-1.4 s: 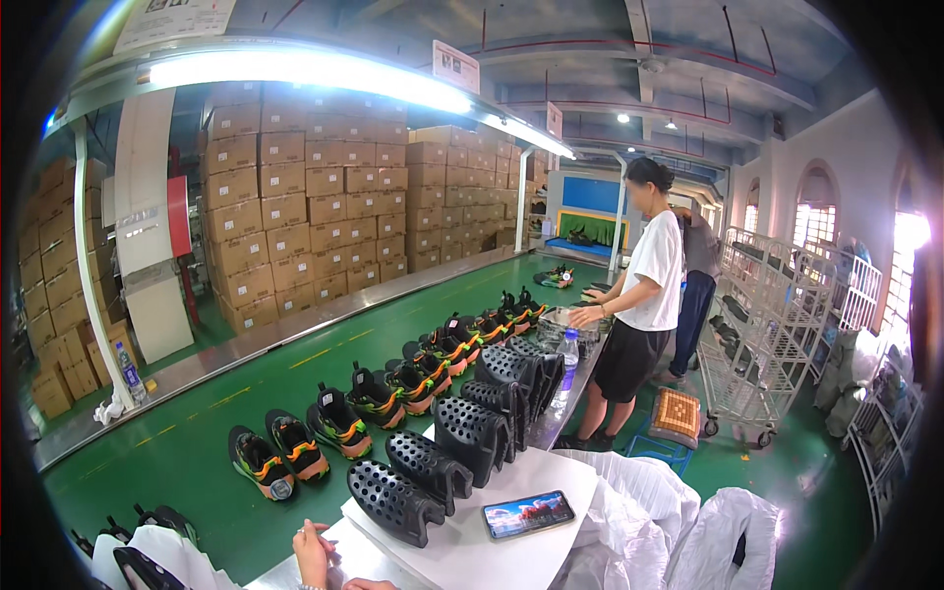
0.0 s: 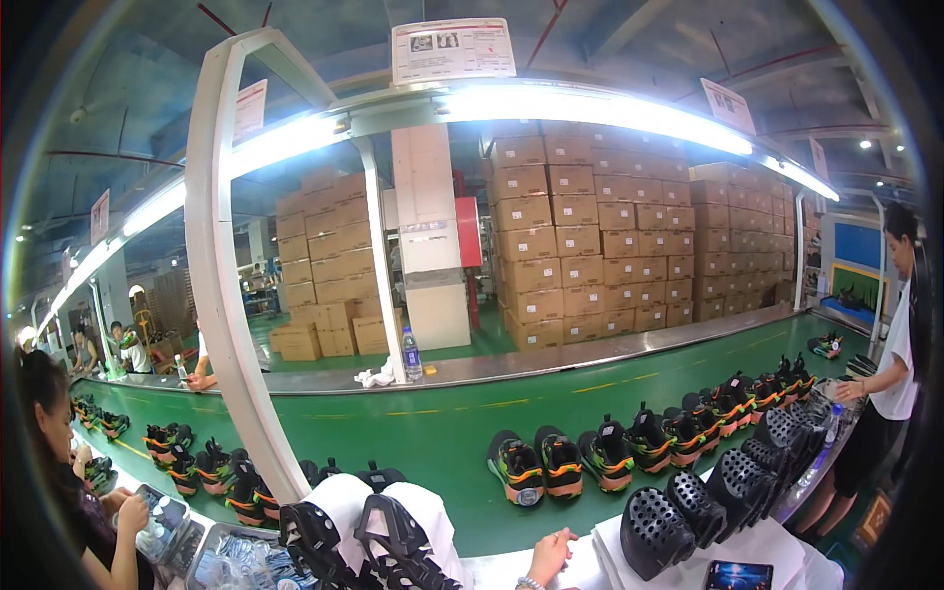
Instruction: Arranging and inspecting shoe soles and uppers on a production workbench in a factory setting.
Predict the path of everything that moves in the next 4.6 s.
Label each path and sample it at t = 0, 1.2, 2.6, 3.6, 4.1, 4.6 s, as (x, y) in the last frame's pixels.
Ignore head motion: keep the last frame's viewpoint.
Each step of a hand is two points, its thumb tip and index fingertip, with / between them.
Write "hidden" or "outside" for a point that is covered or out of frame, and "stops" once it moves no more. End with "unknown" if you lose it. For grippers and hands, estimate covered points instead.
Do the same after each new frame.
black sneaker with orange and green trim: (606, 454) (606, 454) (606, 454) (606, 454) (564, 475) (559, 491)
black sneaker with orange and green trim: (649, 441) (649, 441) (649, 441) (649, 441) (611, 468) (593, 485)
left hand: (563, 531)/(574, 540) (573, 530)/(582, 538) (570, 529)/(579, 536) (611, 471)/(606, 441) (632, 481)/(615, 473) (592, 488)/(586, 490)
right hand: outside outside outside outside/(602, 589) outside outside/(642, 589)

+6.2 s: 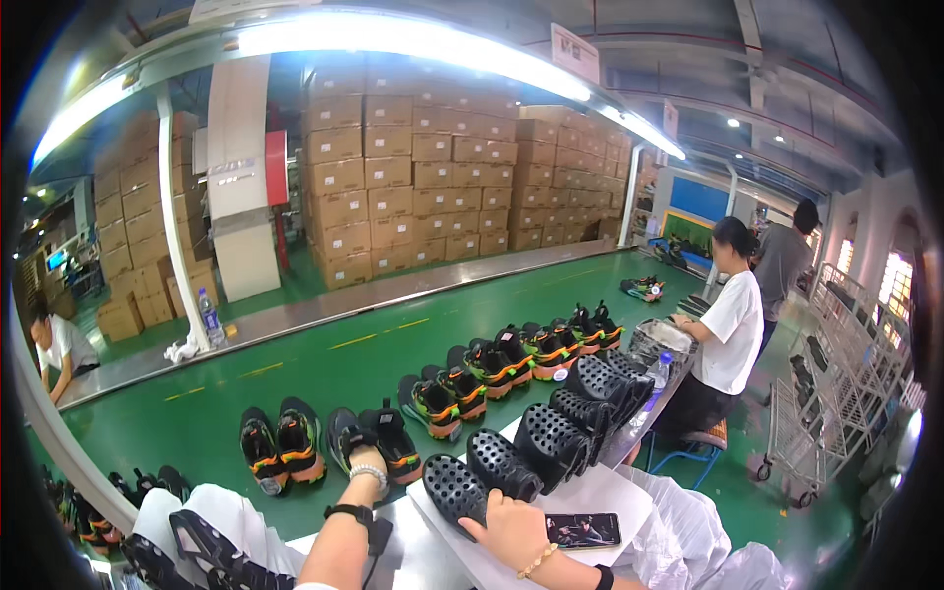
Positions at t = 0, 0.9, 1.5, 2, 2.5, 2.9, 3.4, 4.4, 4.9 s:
black sneaker with orange and green trim: (351, 442) (332, 449) (333, 462) (328, 459) (324, 463) (314, 463) (319, 473) (306, 460) (288, 474)
black sneaker with orange and green trim: (392, 444) (392, 444) (392, 444) (392, 444) (392, 444) (392, 444) (392, 444) (392, 444) (342, 462)
black perforated plastic shoe insert: (457, 493) (436, 452) (347, 450) hidden hidden hidden hidden hidden hidden
left hand: (373, 450)/(368, 446) (361, 464)/(355, 457) (364, 496)/(346, 483) (363, 498)/(343, 484) (359, 503)/(340, 494) (353, 502)/(337, 495) (348, 532)/(345, 522) (328, 462)/(331, 453) (338, 455)/(332, 449)
right hand: (462, 518)/(499, 504) (450, 489)/(485, 470) (339, 460)/(362, 460) (335, 465)/(352, 458) (339, 481)/(343, 478) (319, 493)/(326, 481) (516, 466)/(525, 440) (510, 497)/(531, 457) (505, 503)/(525, 466)

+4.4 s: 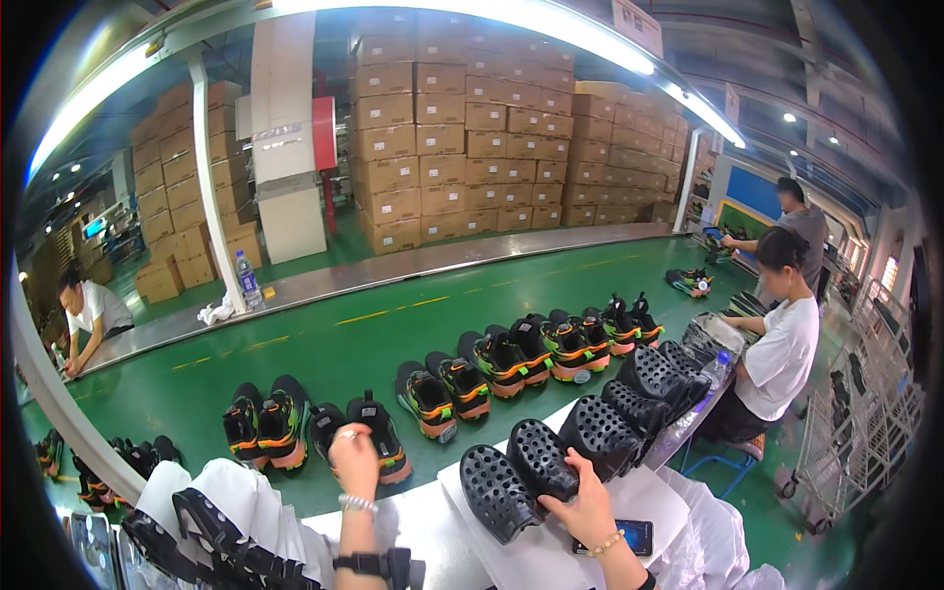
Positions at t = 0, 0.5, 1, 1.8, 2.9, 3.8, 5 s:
black sneaker with orange and green trim: (332, 435) (277, 453) stops
black sneaker with orange and green trim: (379, 438) (373, 438) (361, 463) (361, 445) (334, 455) (314, 449) (343, 461)
black perforated plastic shoe insert: (541, 457) (540, 461) (514, 457) (546, 447) (346, 437) hidden hidden
left hand: (355, 441)/(358, 431) (368, 430)/(363, 423) (386, 466)/(384, 465) (384, 458)/(379, 459) (389, 476)/(367, 465) (373, 481)/(349, 470) (364, 519)/(358, 507)
right hand: (542, 500)/(571, 459) (536, 506)/(563, 468) (528, 493)/(563, 459) (545, 480)/(576, 446) (347, 447)/(362, 433) (353, 456)/(355, 450) (623, 514)/(617, 501)

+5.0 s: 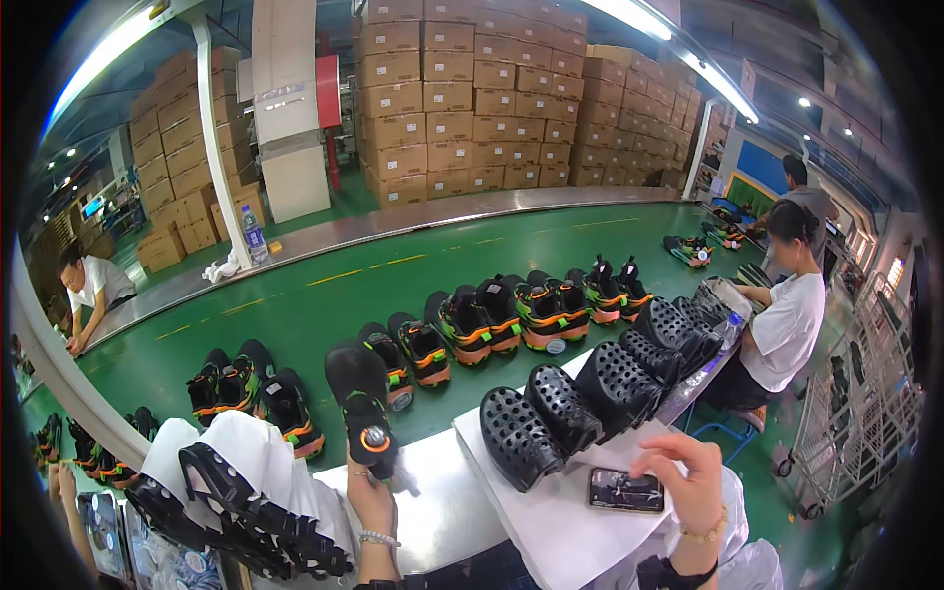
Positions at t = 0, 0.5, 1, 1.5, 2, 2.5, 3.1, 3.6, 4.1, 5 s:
black sneaker with orange and green trim: (363, 406) (334, 392) (254, 396) stops
black sneaker with orange and green trim: (463, 324) (463, 324) (463, 324) (463, 324) (463, 324) (442, 343) (432, 367) (426, 361) (398, 368) (401, 388)
black sneaker with orange and green trim: (497, 314) (497, 314) (497, 314) (497, 314) (497, 314) (479, 336) (451, 367) stops
left hand: (376, 474)/(371, 461) (339, 422)/(312, 410) (332, 400)/(298, 390) (420, 369)/(404, 362) (450, 343)/(442, 317) (478, 356)/(467, 349) (419, 356)/(413, 350) (411, 355)/(405, 346) (407, 379)/(401, 374) (413, 402)/(410, 402)
right hand: (649, 462)/(644, 448) (745, 475)/(739, 468) (748, 481)/(742, 475) (753, 494)/(749, 487) (758, 500)/(754, 494) (744, 501)/(741, 497) (741, 513)/(738, 508) (732, 507)/(729, 502) (726, 511)/(724, 505) (693, 457)/(691, 440)

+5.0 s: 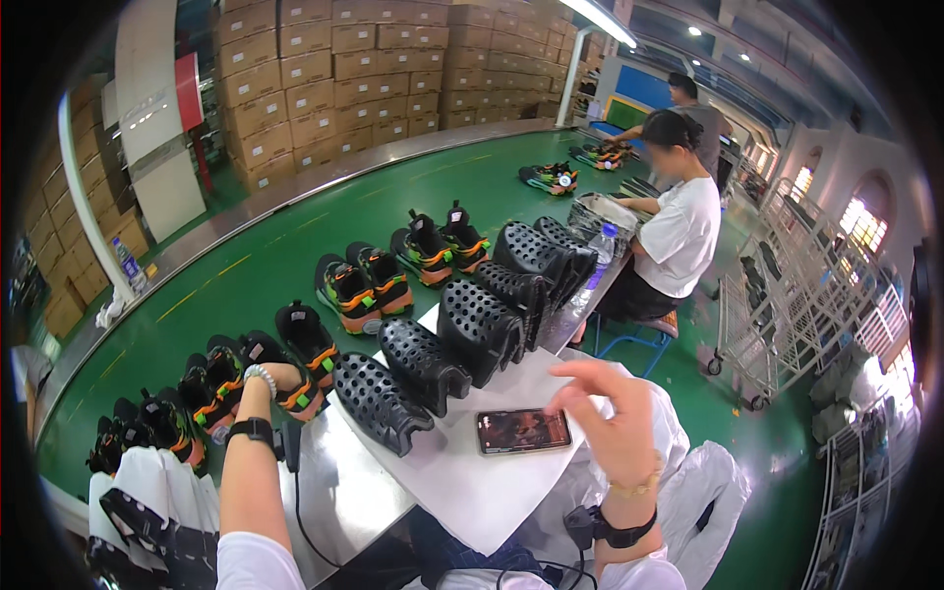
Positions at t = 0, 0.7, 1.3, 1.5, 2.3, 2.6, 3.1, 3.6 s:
black sneaker with orange and green trim: (277, 376) (265, 379) (262, 373) (259, 375) (279, 361) (248, 378) stops
black perforated plastic shoe insert: (379, 400) (386, 397) (279, 348) (284, 354) hidden hidden hidden hidden
left hand: (300, 385)/(298, 387) (307, 410)/(284, 395) (311, 404)/(289, 392) (312, 410)/(292, 398) (291, 425)/(273, 417) (299, 424)/(280, 416) (307, 452)/(293, 439) (284, 424)/(263, 412)
right hand: (561, 391)/(555, 372) (393, 436)/(435, 410) (283, 373)/(301, 362) (274, 375)/(288, 361) (267, 412)/(277, 414) (253, 412)/(264, 405) (444, 364)/(452, 326) (442, 387)/(462, 346)

